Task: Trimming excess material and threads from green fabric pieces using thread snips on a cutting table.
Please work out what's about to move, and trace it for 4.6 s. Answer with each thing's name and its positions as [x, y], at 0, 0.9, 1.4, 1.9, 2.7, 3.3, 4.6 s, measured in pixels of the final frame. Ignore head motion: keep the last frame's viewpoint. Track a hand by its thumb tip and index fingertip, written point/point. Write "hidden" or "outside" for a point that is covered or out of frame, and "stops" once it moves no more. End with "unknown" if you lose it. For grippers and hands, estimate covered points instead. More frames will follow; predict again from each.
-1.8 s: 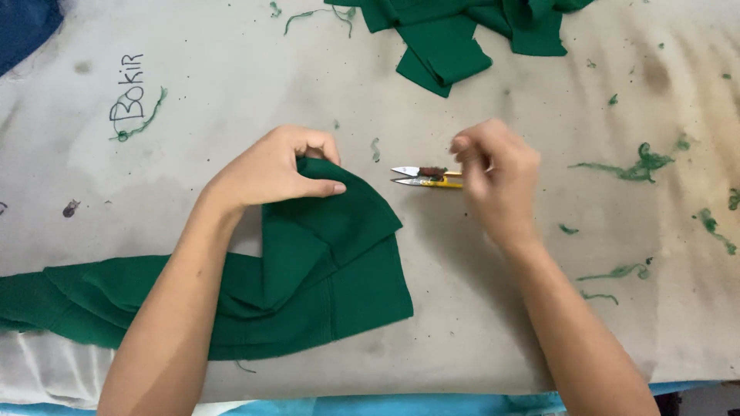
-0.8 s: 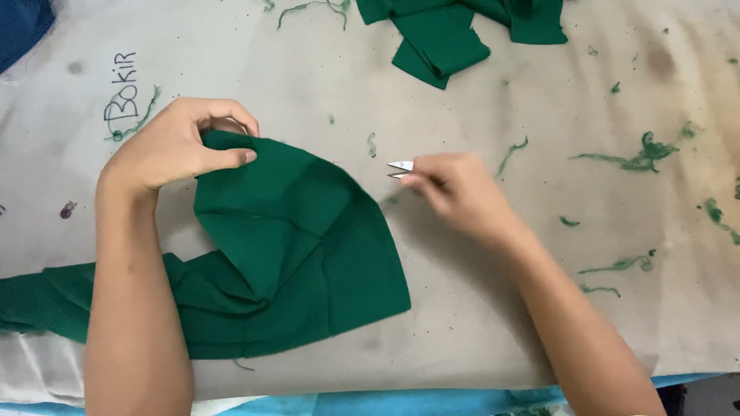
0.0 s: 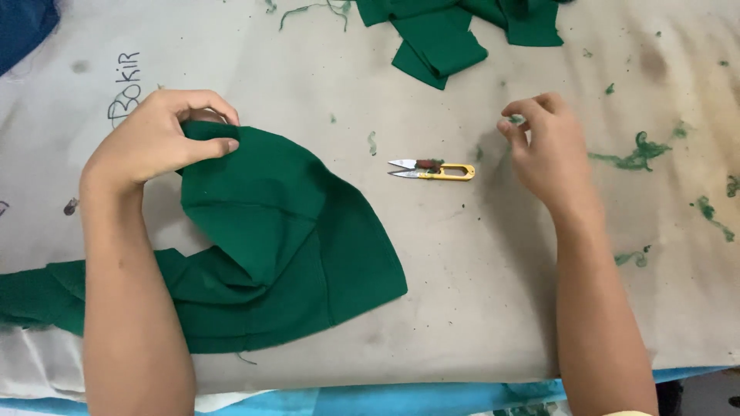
long green seamed fabric piece: [272, 257] [274, 262] [278, 263] [279, 273] stops
small green thread tuft: [516, 120] [583, 105] [571, 116] [400, 193] [378, 173] [376, 151] hidden
left hand: [233, 145]/[238, 136] [241, 150]/[246, 143] [275, 145]/[283, 120] [403, 205]/[409, 176] [379, 184]/[394, 142] [400, 200]/[410, 183] [251, 81]/[270, 79]
right hand: [510, 122]/[507, 115] [600, 94]/[608, 86] [616, 82]/[596, 86] [457, 160]/[396, 169] [463, 136]/[465, 139] [389, 192]/[389, 187] [400, 147]/[391, 142]

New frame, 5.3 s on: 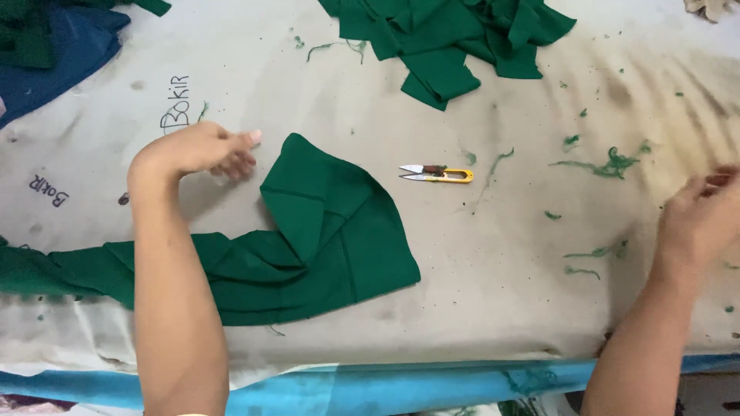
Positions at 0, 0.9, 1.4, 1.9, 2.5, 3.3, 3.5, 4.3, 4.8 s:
long green seamed fabric piece: [295, 257] [288, 237] [303, 187] [304, 198] [306, 220] [344, 266] stops
yellow thread snips: [437, 173] [430, 208] [427, 224] [423, 220] [533, 182] [487, 180] [442, 186] [427, 154] [343, 140]
left hand: [261, 134]/[254, 168] [292, 92]/[311, 91] [326, 70]/[327, 32] [150, 259]/[124, 234] [169, 313]/[169, 254] [239, 173]/[235, 179] [322, 142]/[309, 145] [324, 108]/[327, 110] [320, 103]/[324, 106]
right hand: [703, 176]/[702, 182] [402, 249]/[394, 227] [417, 215]/[405, 215] [430, 221]/[438, 213] [500, 196]/[524, 199] [462, 189]/[462, 193] [438, 201]/[440, 194] [415, 168]/[422, 161] [334, 148]/[344, 147]

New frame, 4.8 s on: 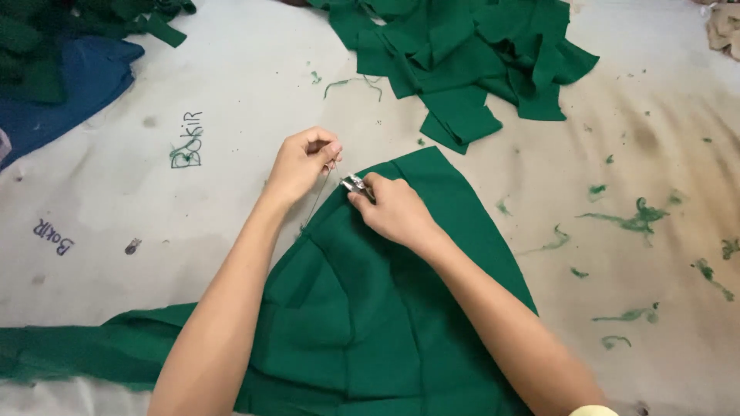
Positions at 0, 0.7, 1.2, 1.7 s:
left hand: [337, 144]/[341, 147] [337, 142]/[340, 146] [275, 134]/[284, 138] [301, 240]/[302, 238]

